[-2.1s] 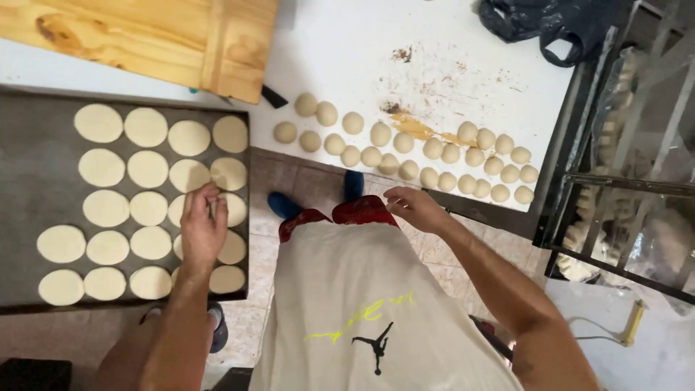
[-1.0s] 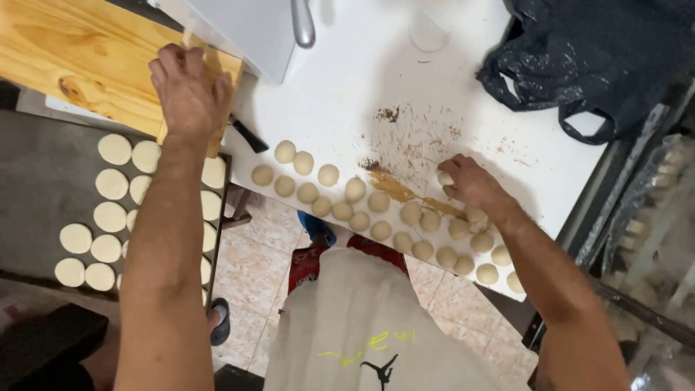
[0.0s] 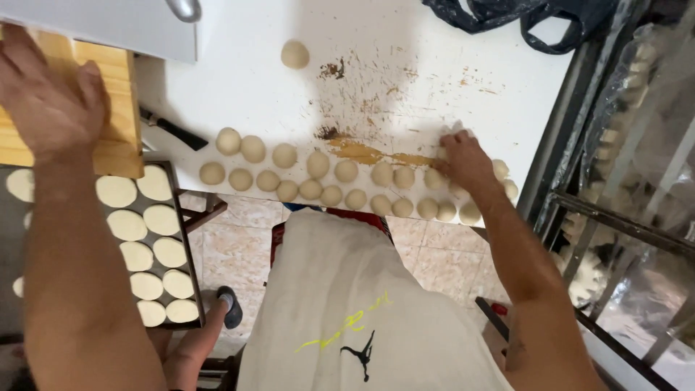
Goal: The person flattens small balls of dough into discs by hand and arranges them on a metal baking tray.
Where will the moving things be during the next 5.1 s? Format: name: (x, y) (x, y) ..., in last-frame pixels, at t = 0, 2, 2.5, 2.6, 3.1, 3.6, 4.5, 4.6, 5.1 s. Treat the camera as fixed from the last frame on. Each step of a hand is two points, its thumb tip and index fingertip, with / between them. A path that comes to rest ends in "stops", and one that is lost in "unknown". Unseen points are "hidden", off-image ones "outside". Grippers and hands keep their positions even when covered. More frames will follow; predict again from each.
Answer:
dough ball: (448, 147) (368, 74) (368, 74) (368, 74) (368, 74) (368, 74) (368, 74) (368, 74) hidden
dough ball: (498, 169) hidden (494, 165) (488, 164) (472, 92) hidden hidden hidden hidden
white plastic dough press: outside outside outside outside outside outside (195, 72) (192, 73) (197, 64)
right hand: (434, 162)/(441, 141) (425, 97)/(431, 78) (487, 167)/(502, 157) (477, 172)/(503, 159) (465, 96)/(485, 75) outside (277, 73)/(279, 54) (277, 70)/(280, 60) (284, 62)/(288, 63)

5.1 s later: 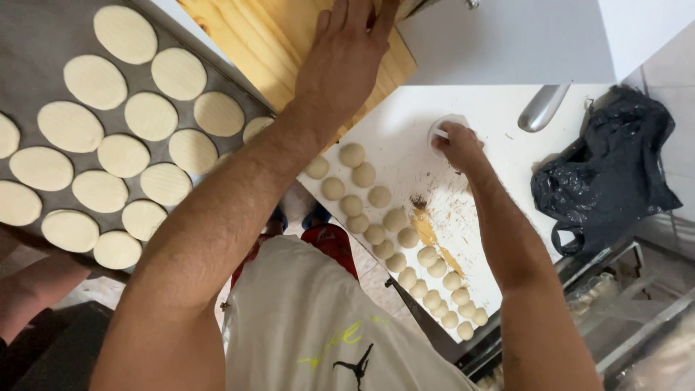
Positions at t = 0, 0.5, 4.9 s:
white plastic dough press: (447, 134) (448, 135) (501, 225)
left hand: (367, 46)/outside (354, 56)/(391, 3) (339, 43)/(318, 32)
right hand: (438, 144)/(437, 146) (436, 144)/(435, 140) (493, 239)/(499, 227)

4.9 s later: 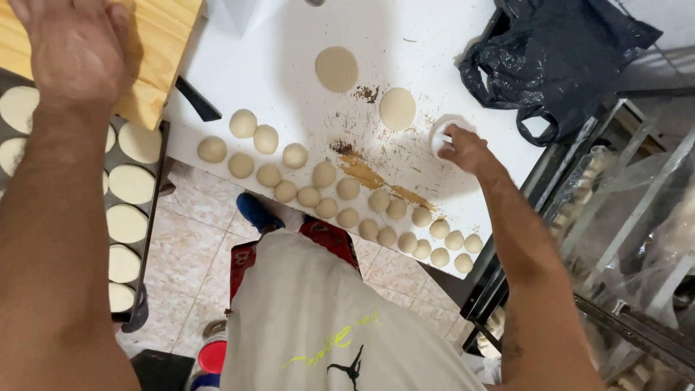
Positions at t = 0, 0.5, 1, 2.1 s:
left hand: (116, 5)/(98, 5) (141, 5)/(119, 18) (142, 0)/outside (113, 20)/outside
right hand: (439, 154)/(444, 139) (439, 145)/(441, 142) (436, 145)/(437, 136) (433, 137)/(435, 137)

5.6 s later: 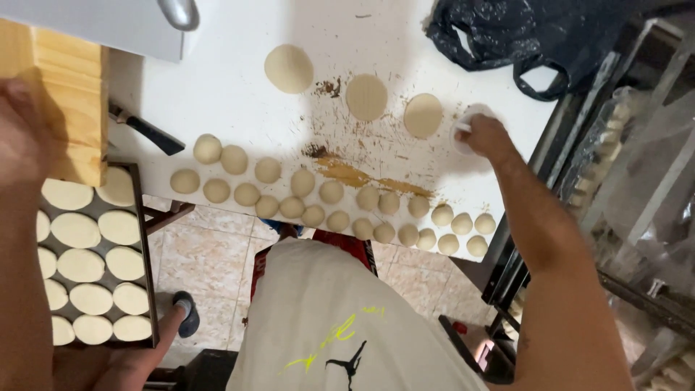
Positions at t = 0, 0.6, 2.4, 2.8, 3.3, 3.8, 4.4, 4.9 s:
dough ball: hidden (473, 138) (461, 157) (252, 238) outside outside outside outside
white plastic dough press: (470, 130) (507, 135) hidden (477, 212) stops
left hand: outside/(17, 78) (55, 72)/(29, 83) (43, 68)/(49, 60) (205, 239)/(222, 207) outside outside outside outside
right hand: (456, 130)/(470, 123) (509, 126)/(530, 123) (464, 161)/(466, 150) (256, 252)/(247, 239) (221, 260)/(223, 240) (314, 251)/(310, 238) (309, 248)/(307, 236) (340, 237)/(340, 228)

